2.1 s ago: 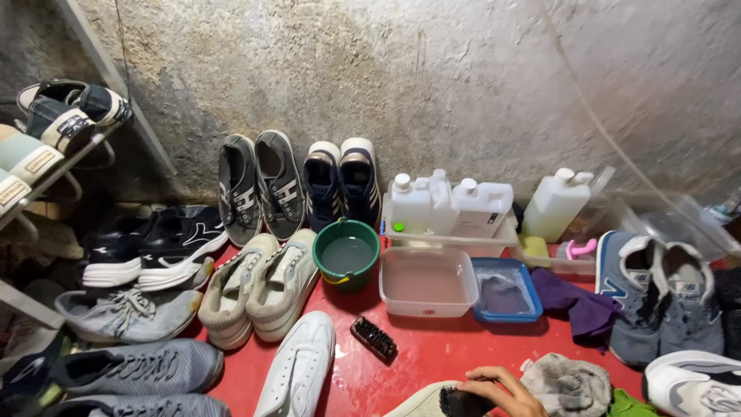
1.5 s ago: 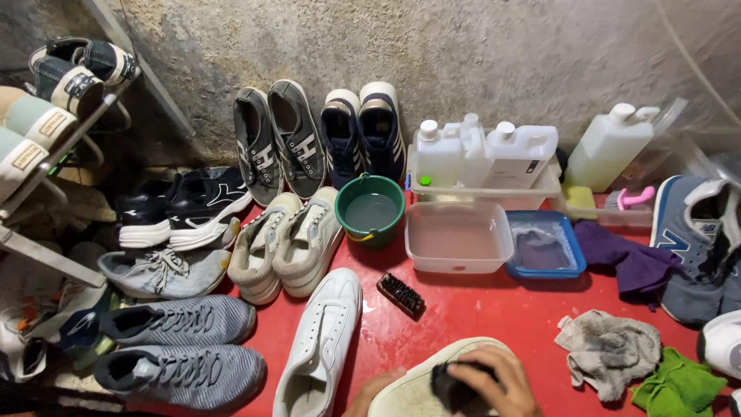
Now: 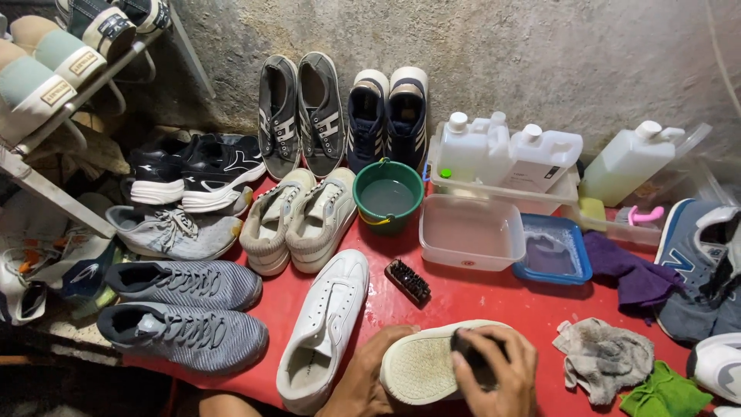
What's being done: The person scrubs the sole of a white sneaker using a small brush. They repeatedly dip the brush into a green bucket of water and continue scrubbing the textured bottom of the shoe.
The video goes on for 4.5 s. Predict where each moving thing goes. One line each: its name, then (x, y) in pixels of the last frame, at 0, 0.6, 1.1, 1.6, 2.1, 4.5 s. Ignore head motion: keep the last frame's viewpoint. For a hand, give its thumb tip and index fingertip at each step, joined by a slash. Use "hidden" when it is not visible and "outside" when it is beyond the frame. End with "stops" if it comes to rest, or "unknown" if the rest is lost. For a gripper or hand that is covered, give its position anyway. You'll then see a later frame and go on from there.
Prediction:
white sneaker with cream textured sole: (445, 363) (467, 367) (472, 365) (472, 364) (472, 365) (476, 360)
small black scrubbing brush: (477, 358) (458, 381) (466, 375) (480, 372) (485, 373) hidden
left hand: (415, 400)/(420, 335) (415, 402)/(427, 346) (428, 380)/(432, 355) (436, 394)/(436, 359) (446, 389)/(438, 359) (424, 366)/(430, 364)
right hand: (446, 362)/(449, 341) (434, 379)/(437, 359) (437, 375)/(442, 357) (453, 371)/(455, 356) (461, 367)/(462, 352) (498, 364)/(518, 361)

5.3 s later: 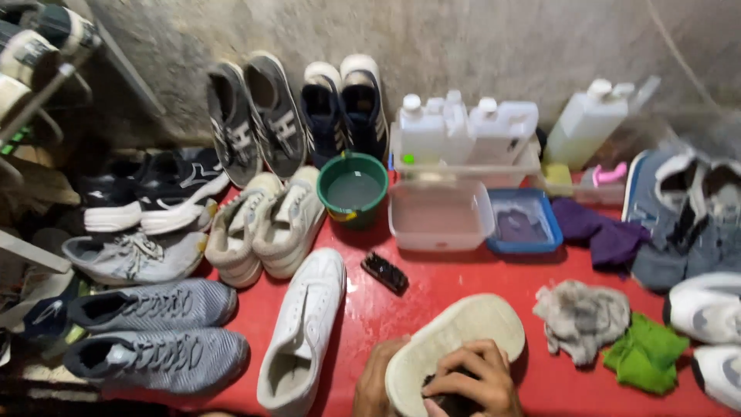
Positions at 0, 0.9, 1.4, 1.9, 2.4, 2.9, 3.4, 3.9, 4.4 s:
white sneaker with cream textured sole: (453, 350) (460, 361) stops
small black scrubbing brush: (449, 400) (471, 386) (457, 396) (450, 397) (440, 394) (456, 382) (460, 376) (461, 367) (463, 376)
left hand: (416, 378)/(408, 345) outside/(417, 349) (429, 408)/(419, 352) (426, 393)/(421, 359) (418, 374)/(424, 359) (428, 393)/(420, 357) (427, 379)/(423, 357) (423, 376)/(424, 357) (429, 384)/(421, 355)
right hand: (432, 380)/(436, 381) (441, 384)/(446, 380) (428, 389)/(434, 383) (425, 384)/(429, 381) (420, 374)/(428, 377) (433, 364)/(437, 364) (435, 360)/(441, 360) (432, 360)/(440, 357) (435, 365)/(442, 364)

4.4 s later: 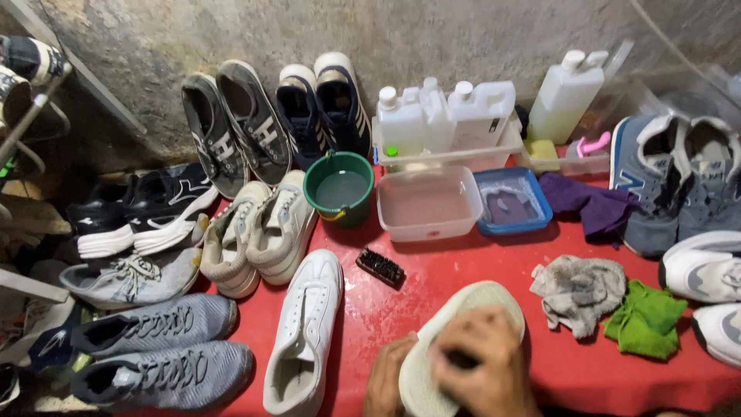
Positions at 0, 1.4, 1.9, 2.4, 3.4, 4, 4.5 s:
white sneaker with cream textured sole: (459, 346) hidden hidden (451, 333) (456, 338) stops
small black scrubbing brush: (461, 358) (510, 195) (523, 188) (444, 357) (450, 376) (472, 364) (463, 377)
right hand: (433, 350)/(439, 348) (492, 202)/(503, 190) (501, 194)/(509, 184) (419, 367)/(420, 345) (432, 388)/(425, 387) (444, 362)/(448, 351) (429, 369)/(437, 369)

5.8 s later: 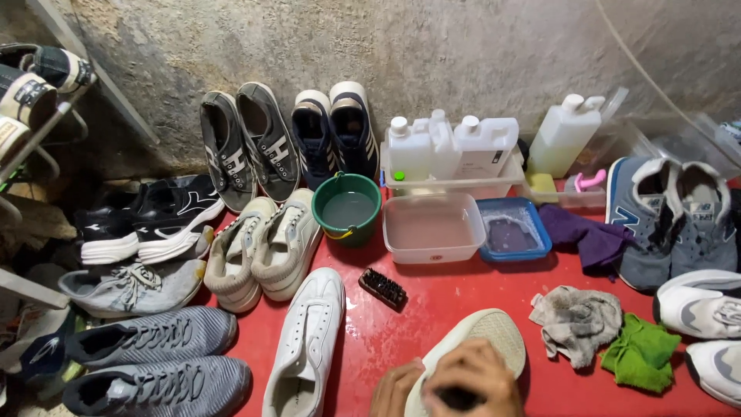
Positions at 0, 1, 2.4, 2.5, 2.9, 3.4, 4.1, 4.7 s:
small black scrubbing brush: (456, 398) (459, 388) (469, 402) (475, 403) (452, 403) (464, 386) (467, 378) (460, 406)
right hand: (421, 387)/(429, 389) (427, 382)/(431, 379) (473, 376)/(461, 395) (443, 394)/(453, 393) (421, 396)/(430, 396) (434, 373)/(443, 373) (442, 367)/(446, 367) (424, 398)/(438, 399)

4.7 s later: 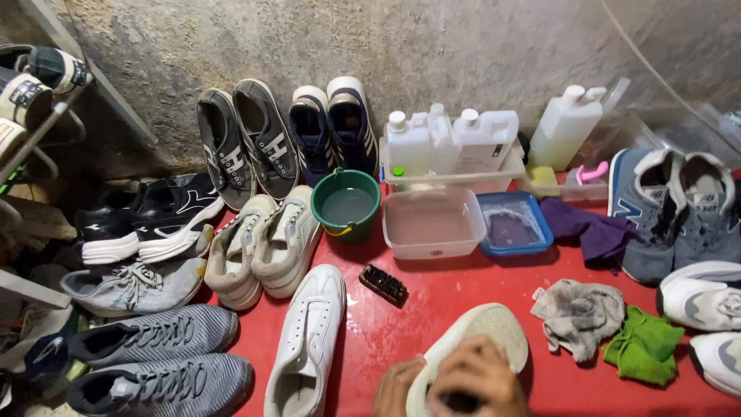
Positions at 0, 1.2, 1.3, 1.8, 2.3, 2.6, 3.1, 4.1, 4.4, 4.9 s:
small black scrubbing brush: (461, 402) (469, 407) (480, 388) (472, 399) (470, 408) (473, 390) (468, 389) (454, 408) (475, 380) (478, 387)
left hand: (433, 380)/(430, 368) (443, 392)/(425, 364) (432, 376)/(423, 369) (427, 378)/(421, 364) (426, 380)/(419, 365) (439, 374)/(425, 366) (443, 387)/(427, 370) (436, 388)/(427, 370) (445, 377)/(427, 369) (446, 387)/(422, 362)
right hand: (424, 395)/(438, 395) (435, 400)/(446, 396) (451, 382)/(459, 376) (437, 392)/(454, 392) (434, 407)/(450, 404) (442, 378)/(452, 378) (437, 377)/(447, 381) (424, 398)/(439, 396) (440, 387)/(450, 384) (451, 391)/(453, 394)

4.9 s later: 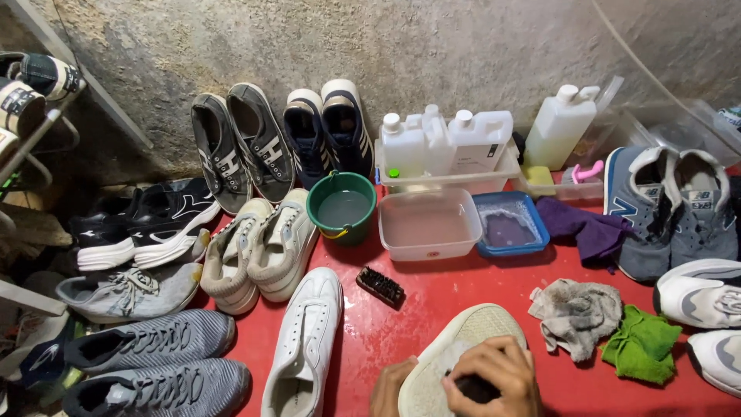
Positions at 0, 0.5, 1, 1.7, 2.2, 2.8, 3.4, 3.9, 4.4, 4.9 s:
white sneaker with cream textured sole: (461, 365) (466, 367) (469, 365) (476, 369) (476, 374) (468, 367) (467, 370) (466, 368) stops
small black scrubbing brush: (476, 388) (479, 391) (469, 401) (463, 402) (461, 396) outside (481, 398) (483, 404) (470, 408) (461, 413)
left hand: (444, 389)/(419, 364) (436, 377)/(427, 375) (435, 374)/(428, 374) (440, 380)/(433, 378) (433, 388)/(434, 377) (428, 397)/(430, 377) (429, 381)/(427, 372) (431, 386)/(428, 375) (433, 390)/(425, 375) (431, 395)/(426, 373)
right hand: (449, 393)/(451, 396) (442, 385)/(449, 396) (440, 372)/(445, 370) (441, 381)/(448, 381) (439, 377)/(447, 378) (427, 403)/(440, 403) (447, 392)/(459, 397) (448, 401)/(459, 405) (437, 399)/(447, 404) (434, 391)/(444, 402)

